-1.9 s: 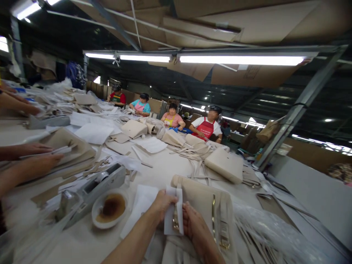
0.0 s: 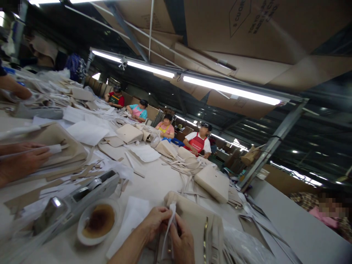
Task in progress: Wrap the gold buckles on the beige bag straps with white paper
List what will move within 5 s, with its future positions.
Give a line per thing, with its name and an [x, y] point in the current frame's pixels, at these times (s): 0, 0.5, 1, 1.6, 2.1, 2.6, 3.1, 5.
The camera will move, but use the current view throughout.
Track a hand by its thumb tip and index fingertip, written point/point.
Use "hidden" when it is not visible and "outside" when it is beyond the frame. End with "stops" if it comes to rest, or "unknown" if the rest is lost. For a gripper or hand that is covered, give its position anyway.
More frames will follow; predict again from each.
beige bag with gold-buckled straps: [191, 235] [190, 232] [189, 226] [187, 247] outside outside outside [187, 263]
white wrapping paper sheet: [168, 229] [166, 228] [170, 218] [169, 225] [169, 227] [170, 227] [169, 227] [169, 234]
left hand: [177, 211]/[172, 217] [175, 204]/[172, 214] [175, 208]/[172, 216] [176, 211]/[174, 211] [172, 212]/[173, 211] [174, 212]/[175, 213] [173, 213]/[176, 213] [175, 209]/[170, 216]
right hand: [171, 222]/[170, 212] [176, 210]/[172, 220] [176, 211]/[173, 209] [173, 205]/[172, 200] [204, 227]/[203, 222] unknown

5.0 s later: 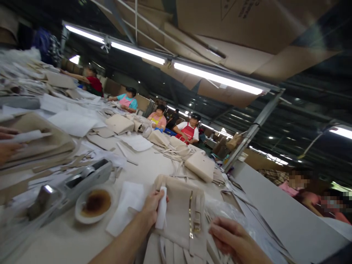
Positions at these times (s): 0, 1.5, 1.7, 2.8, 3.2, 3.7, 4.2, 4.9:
beige bag with gold-buckled straps: [177, 227] [177, 210] [176, 210] [177, 207] [178, 209] [177, 211] [179, 215] [180, 215]
left hand: [166, 188]/[162, 195] [163, 186]/[162, 195] [164, 188]/[162, 195] [166, 188]/[161, 190] [157, 181]/[158, 189] [158, 192]/[155, 193] [163, 193]/[160, 195] [160, 192]/[158, 194]
right hand: [211, 228]/[215, 241] [162, 196]/[166, 199] [162, 197]/[164, 197] [163, 188]/[164, 192] [162, 189]/[162, 193] [161, 191]/[161, 193] [161, 193]/[163, 193] [163, 189]/[163, 194]

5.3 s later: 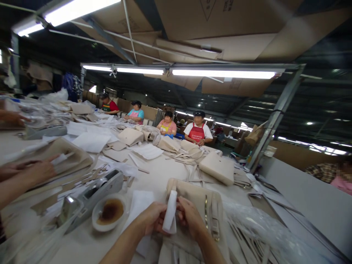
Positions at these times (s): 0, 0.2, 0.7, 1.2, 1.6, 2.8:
beige bag with gold-buckled straps: [191, 224] [190, 228] [188, 235] [187, 240] [186, 236] [185, 241]
left hand: [173, 208]/[171, 216] [174, 209]/[177, 222] [171, 206]/[176, 218] [174, 210]/[176, 219] [176, 210]/[177, 219] [172, 215]/[174, 219]
right hand: [176, 196]/[173, 203] [174, 208]/[170, 206] [169, 212]/[172, 214] [169, 220]/[168, 221] [172, 211]/[174, 211] [163, 216]/[166, 209]

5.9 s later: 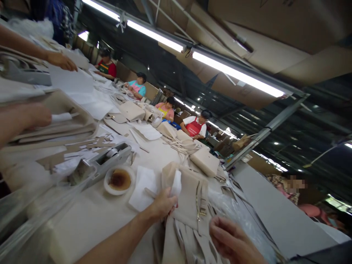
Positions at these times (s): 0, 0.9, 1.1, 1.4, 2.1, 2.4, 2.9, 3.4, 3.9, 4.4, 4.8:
beige bag with gold-buckled straps: [183, 214] [184, 206] [184, 207] [184, 207] [185, 207] [185, 203] [185, 203] [187, 205] [191, 209] [191, 208] [190, 205]
left hand: [179, 198]/[176, 198] [182, 196]/[179, 197] [181, 188]/[176, 195] [182, 187]/[180, 194] [181, 190]/[178, 184] [179, 190]/[169, 173] [177, 192]/[173, 182] [168, 186]/[167, 189] [176, 195]/[177, 198] [175, 192]/[171, 193] [173, 182]/[167, 187]
right hand: [203, 219]/[207, 229] [178, 192]/[184, 200] [178, 194]/[181, 201] [172, 194]/[171, 197] [177, 198]/[173, 192] [178, 185]/[169, 189] [177, 185]/[171, 186] [175, 188]/[171, 186] [178, 193]/[175, 188] [182, 191]/[173, 192] [192, 189]/[182, 192]

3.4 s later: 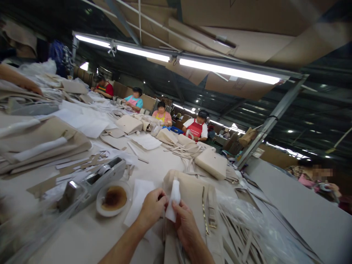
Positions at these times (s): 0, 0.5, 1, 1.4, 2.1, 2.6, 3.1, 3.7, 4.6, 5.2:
beige bag with gold-buckled straps: [190, 220] [194, 224] [194, 224] [192, 219] [194, 232] [192, 212] [190, 216] [194, 222] [202, 223] [198, 222]
white wrapping paper sheet: [139, 202] [139, 202] [139, 202] [139, 202] [139, 202] [139, 202] [140, 207] [250, 246] [234, 235] [226, 230]
left hand: [166, 199]/[166, 202] [176, 209]/[177, 212] [175, 206]/[171, 207] [170, 194]/[165, 200] [214, 217]/[212, 218] [212, 213]/[211, 218] [215, 215]/[211, 219] [213, 209]/[214, 219] [230, 223]/[219, 215] [221, 227]/[220, 226]
right hand: [172, 201]/[170, 198] [176, 207]/[174, 200] [180, 203]/[172, 206] [192, 199]/[183, 204] [213, 214]/[214, 206] [185, 204]/[181, 211] [143, 201]/[145, 192] [253, 221]/[246, 213] [224, 206]/[222, 207] [223, 207]/[223, 194]

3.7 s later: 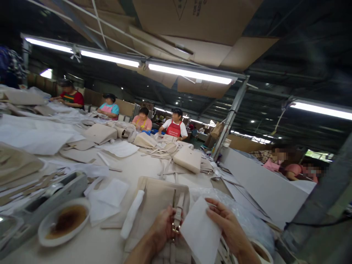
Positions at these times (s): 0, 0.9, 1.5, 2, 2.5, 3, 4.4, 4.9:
beige bag with gold-buckled straps: [159, 224] [166, 223] [163, 223] [164, 221] [165, 219] [164, 217] [159, 221] [158, 218]
white wrapping paper sheet: [201, 232] [195, 226] [189, 223] [190, 222] [191, 218] [194, 214] [178, 214] [176, 210]
left hand: [177, 205]/[180, 215] [190, 215]/[185, 209] [185, 221]/[185, 220] [192, 212]/[187, 210] [188, 212]/[186, 203] [193, 206]/[189, 203] [183, 204]/[183, 208] [181, 203]/[180, 203]
right hand: [208, 207]/[206, 201] [188, 199]/[188, 201] [186, 200]/[191, 188] [188, 199]/[195, 187] [188, 212]/[184, 193] [200, 197]/[189, 200] [184, 223]/[180, 209] [190, 203]/[187, 214]

